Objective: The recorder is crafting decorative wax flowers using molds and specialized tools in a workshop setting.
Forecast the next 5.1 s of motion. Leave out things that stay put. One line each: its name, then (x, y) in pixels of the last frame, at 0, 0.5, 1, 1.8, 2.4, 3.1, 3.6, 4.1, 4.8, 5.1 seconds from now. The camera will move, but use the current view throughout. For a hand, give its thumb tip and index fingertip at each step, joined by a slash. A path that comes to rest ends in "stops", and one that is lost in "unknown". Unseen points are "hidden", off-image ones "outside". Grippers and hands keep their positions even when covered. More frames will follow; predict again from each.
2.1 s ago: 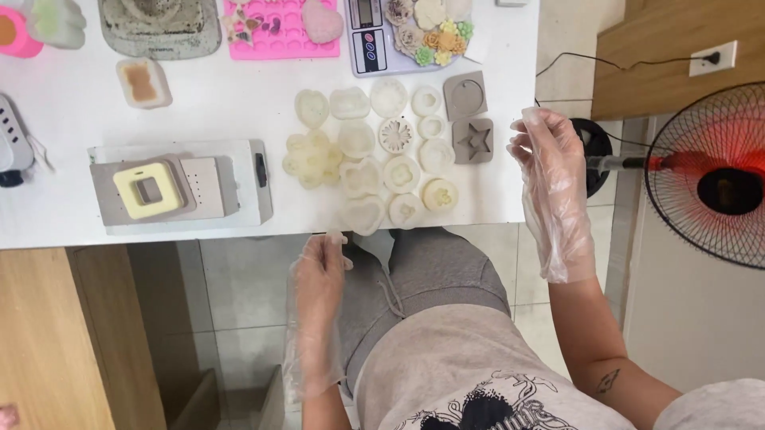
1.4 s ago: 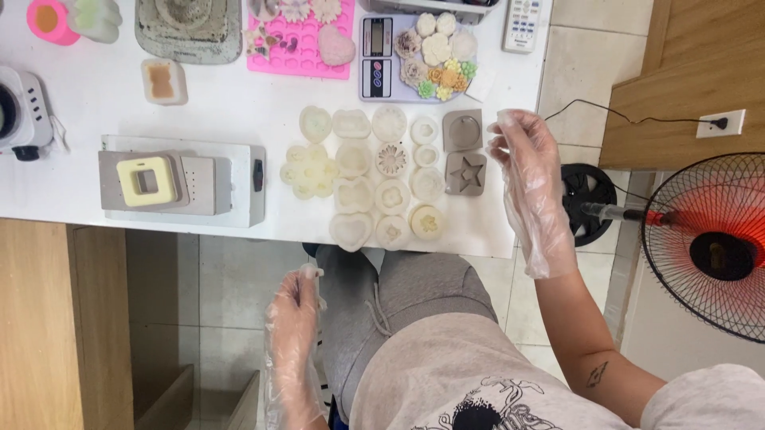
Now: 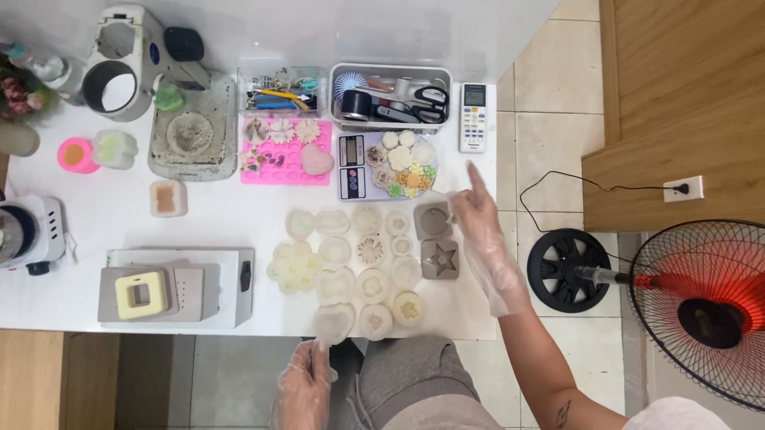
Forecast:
left hand: (324, 344)/(325, 352) (332, 346)/(332, 345) (340, 343)/(337, 347) (347, 327)/(339, 331) (341, 322)/(334, 323) (341, 318)/(336, 322) (345, 316)/(338, 316) (345, 316)/(338, 317) (350, 315)/(343, 320) (352, 315)/(343, 322)
right hand: (456, 198)/(476, 165) (450, 183)/(449, 158) (439, 176)/(412, 152) (434, 177)/(414, 152) (427, 181)/(399, 157) (420, 149)/(411, 135) (408, 142)/(388, 130) (425, 153)/(402, 135) (416, 159)/(394, 137) (421, 163)/(406, 141)

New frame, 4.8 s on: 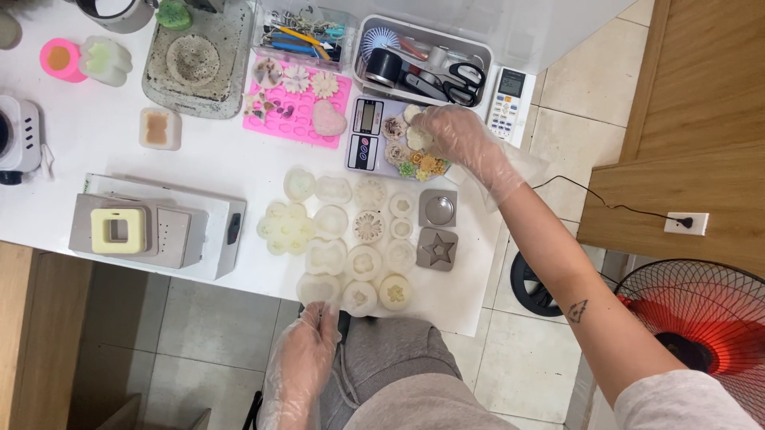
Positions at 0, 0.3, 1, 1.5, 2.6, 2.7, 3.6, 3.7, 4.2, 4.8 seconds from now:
cream wax flower: (418, 137) (418, 137) (424, 149) (381, 282) outside outside outside outside outside hidden
wooden-handled awl: hidden hidden hidden hidden hidden hidden hidden hidden (334, 49) (168, 167)
left hand: (332, 309)/(323, 309) (334, 309)/(323, 311) (336, 311)/(329, 309) (352, 296)/(352, 273) (126, 244)/(186, 230) (104, 228)/(162, 211) (86, 262)/(79, 202) (92, 263)/(86, 206) (95, 252)/(95, 205) (58, 229)/(53, 161)
right hand: (431, 151)/(413, 123) (436, 157)/(425, 129) (444, 145)/(439, 132) (437, 204)/(431, 156) (126, 296)/(125, 241) (118, 282)/(117, 228) (297, 60)/(318, 64) (306, 63)/(327, 64) (338, 54)/(348, 55) (186, 207)/(192, 187)

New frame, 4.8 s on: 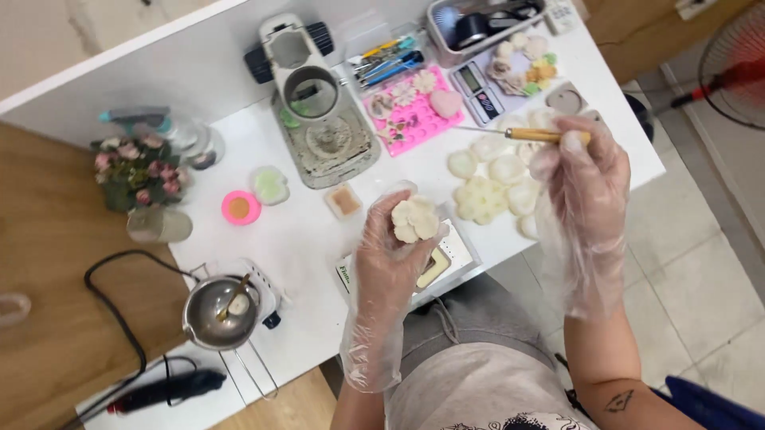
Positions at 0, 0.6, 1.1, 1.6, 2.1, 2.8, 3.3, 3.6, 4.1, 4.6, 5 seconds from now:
cream wax flower: (414, 220) (462, 190) (477, 179) (485, 189) (485, 191) (483, 193) (478, 195) (476, 193) (472, 195) (472, 200) (471, 201)
wooden-handled awl: (528, 134) (604, 176) (688, 153) (616, 247) (601, 245) (595, 250) (594, 244) (588, 224) (555, 187) (544, 190) (547, 192)
left hand: (445, 237)/(413, 197) (491, 210)/(463, 158) (510, 196)/(468, 147) (511, 205)/(474, 157) (512, 209)/(477, 156) (502, 208)/(473, 161) (500, 211)/(469, 165) (502, 206)/(468, 161) (498, 199)/(474, 161) (498, 205)/(471, 168) (501, 203)/(470, 167)
right hand: (577, 137)/(560, 132) (640, 172)/(614, 164) (725, 141)/(670, 144) (597, 256)/(571, 226) (554, 223)/(554, 213) (552, 245)/(547, 228) (579, 259)/(562, 226) (575, 239)/(554, 214) (538, 184)/(540, 182) (510, 193)/(530, 192) (504, 191)/(519, 184)

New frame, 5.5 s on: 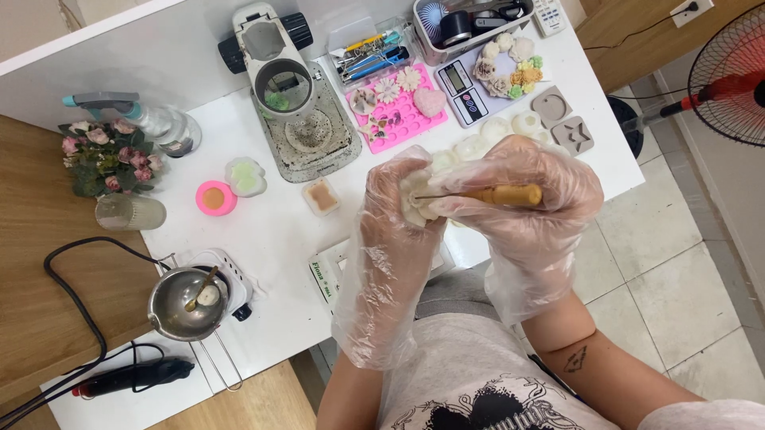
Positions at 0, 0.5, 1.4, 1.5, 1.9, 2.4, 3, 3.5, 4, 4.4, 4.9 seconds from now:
cream wax flower: (421, 197) (417, 196) (391, 177) (382, 174) (366, 190) (427, 256) (429, 259) (433, 263) (440, 269) (433, 266) (360, 235)
wooden-handled awl: (490, 195) (490, 192) (496, 167) (484, 180) (444, 219) hidden hidden hidden hidden hidden (449, 241)
left hand: (454, 201)/(419, 162) (446, 196)/(414, 161) (438, 200)/(381, 141) (405, 207)/(382, 141) (332, 185)/(355, 149) (473, 259)/(436, 216) (481, 264)/(441, 225) (484, 266)/(446, 224) (488, 277)/(464, 220) (484, 259)/(451, 225) (384, 220)/(372, 196)
right hand: (441, 192)/(463, 178) (438, 198)/(455, 178) (475, 161)/(485, 156) (468, 177)/(481, 170) (429, 227)/(441, 206) (494, 236)/(494, 235) (494, 246)/(498, 236) (500, 245)/(503, 234) (511, 254)/(511, 248) (501, 246)/(508, 233) (428, 255)/(451, 213)

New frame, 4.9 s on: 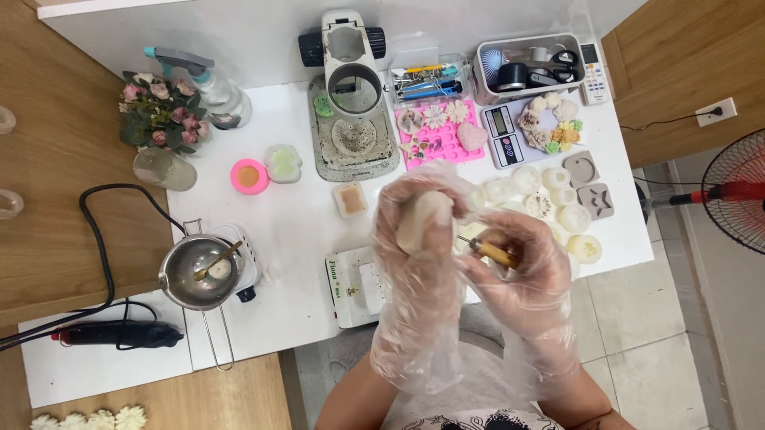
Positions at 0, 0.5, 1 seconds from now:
cream wax flower: (423, 222) (389, 196) (393, 193)
wooden-handled awl: (488, 250) (460, 228) (456, 229)
left hand: (452, 212)/(440, 189) (393, 181)/(397, 165) (394, 179)/(401, 174)
right hand: (464, 260)/(494, 224) (453, 231)/(466, 222) (442, 231)/(461, 225)

